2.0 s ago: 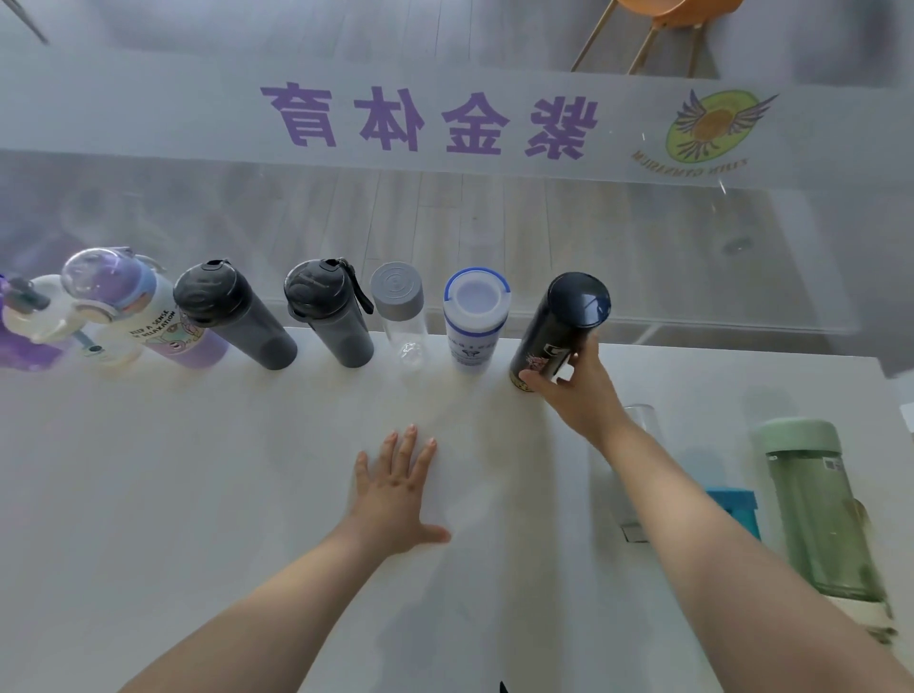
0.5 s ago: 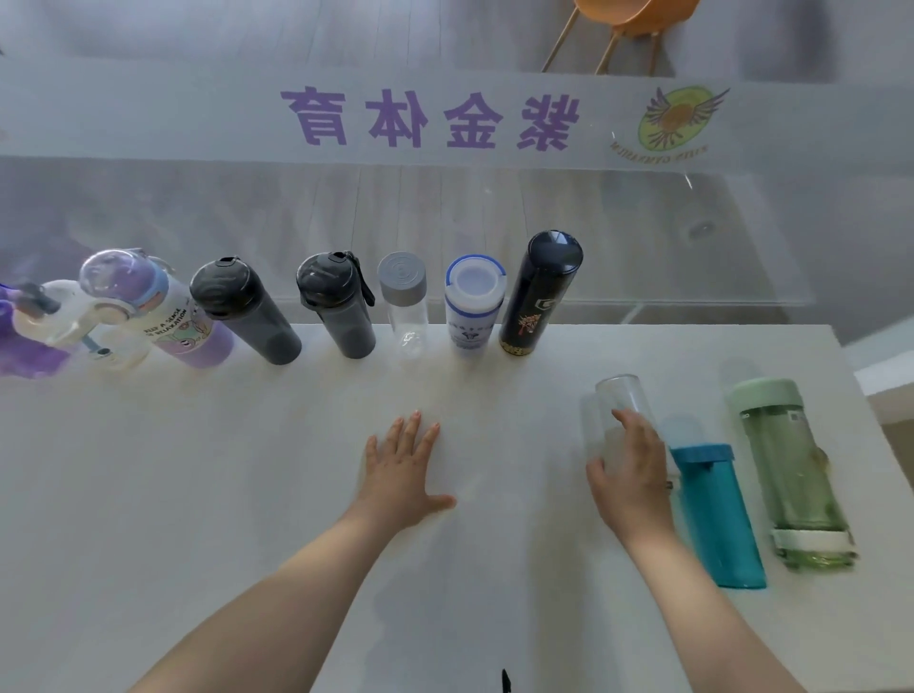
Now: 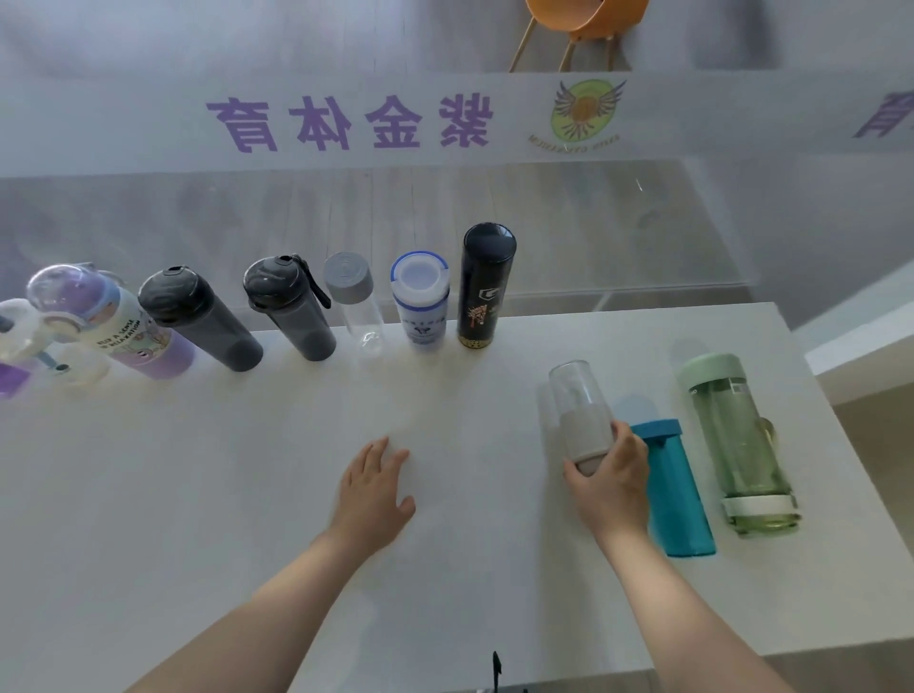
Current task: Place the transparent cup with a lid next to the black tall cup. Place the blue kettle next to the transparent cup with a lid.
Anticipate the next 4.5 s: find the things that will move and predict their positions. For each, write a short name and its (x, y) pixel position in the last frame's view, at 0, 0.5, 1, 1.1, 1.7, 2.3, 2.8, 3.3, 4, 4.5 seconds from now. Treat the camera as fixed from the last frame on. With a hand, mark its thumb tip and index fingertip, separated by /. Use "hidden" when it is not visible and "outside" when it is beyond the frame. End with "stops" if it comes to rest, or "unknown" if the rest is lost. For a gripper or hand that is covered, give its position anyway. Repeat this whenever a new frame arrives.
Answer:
transparent cup with beige lid: (583, 417) (595, 436) (598, 422) (604, 409) (587, 375) (552, 308) (542, 292) stops
blue water bottle: (674, 489) (674, 489) (674, 489) (674, 489) (674, 489) (674, 489) (674, 489) (674, 489) (681, 482) (687, 427)
left hand: (410, 492)/(400, 443) (558, 484)/(543, 417) (594, 449)/(558, 403) (605, 442)/(571, 407) (540, 460)/(501, 403) (536, 471)/(496, 408) (535, 472)/(497, 409) (536, 471)/(499, 410) (518, 454)/(497, 414) (519, 454)/(496, 414)
right hand: (563, 462)/(612, 426) (602, 479)/(626, 421) (614, 448)/(640, 381) (609, 436)/(640, 368) (581, 403)/(607, 342) (544, 326)/(574, 278) (531, 307)/(562, 262) (643, 378)/(658, 342) (646, 462)/(670, 423) (659, 448)/(679, 396)

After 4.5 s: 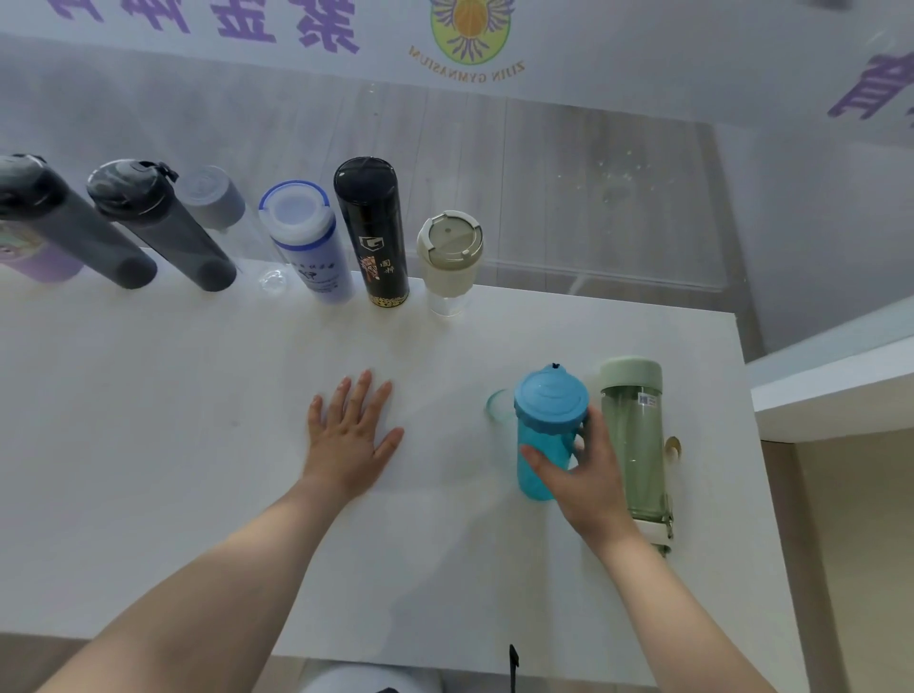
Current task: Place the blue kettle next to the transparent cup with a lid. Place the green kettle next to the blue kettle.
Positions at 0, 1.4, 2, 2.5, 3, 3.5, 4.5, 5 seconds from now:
blue water bottle: (547, 430) (514, 282) (516, 263) stops
green water bottle: (637, 450) (637, 450) (637, 450) (637, 450) (637, 450) (639, 461) (736, 481) (810, 497)
left hand: (393, 426)/(382, 380) (390, 426)/(381, 381) (384, 428)/(382, 388) (384, 427)/(382, 388) (369, 437)/(379, 387) (437, 482)/(454, 443) (653, 457)/(679, 396) (699, 509)/(672, 438)
right hand: (524, 447)/(559, 395) (494, 317)/(525, 275) (498, 298)/(520, 256) (497, 295)/(520, 253) (537, 359)/(569, 316) (611, 517)/(669, 480) (742, 528)/(780, 478) (867, 536)/outside

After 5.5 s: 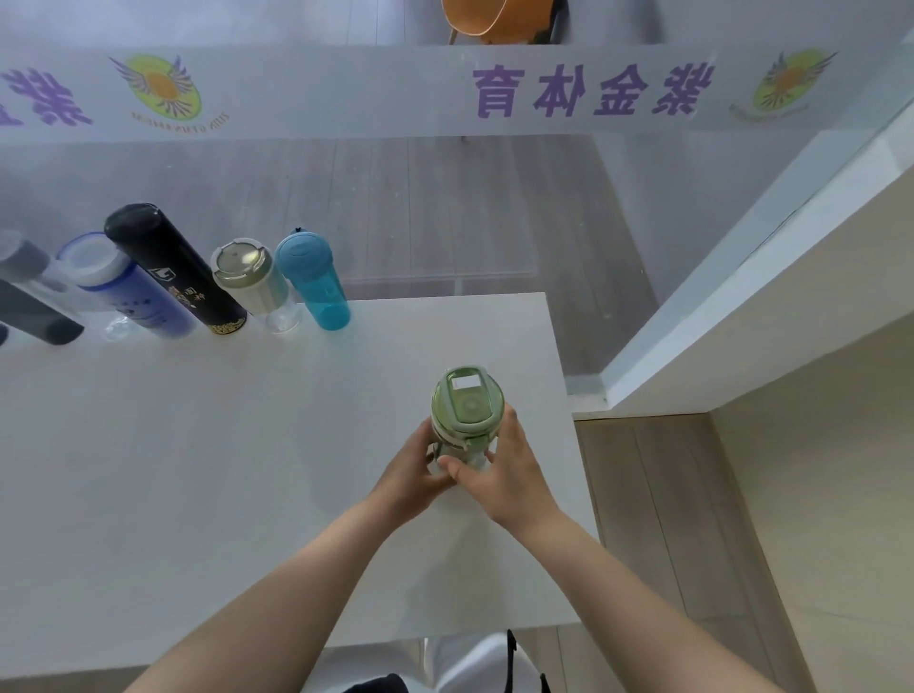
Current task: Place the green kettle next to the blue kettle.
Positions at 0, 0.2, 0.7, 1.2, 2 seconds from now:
green water bottle: (466, 416) (465, 419) (434, 391) (400, 306) (384, 257)
left hand: (469, 467)/(462, 428) (463, 475)/(453, 424) (341, 484)/(308, 414) stops
right hand: (439, 460)/(478, 399) (437, 459)/(479, 399) (406, 433)/(447, 386) (378, 353)/(420, 316) (367, 301)/(404, 271)

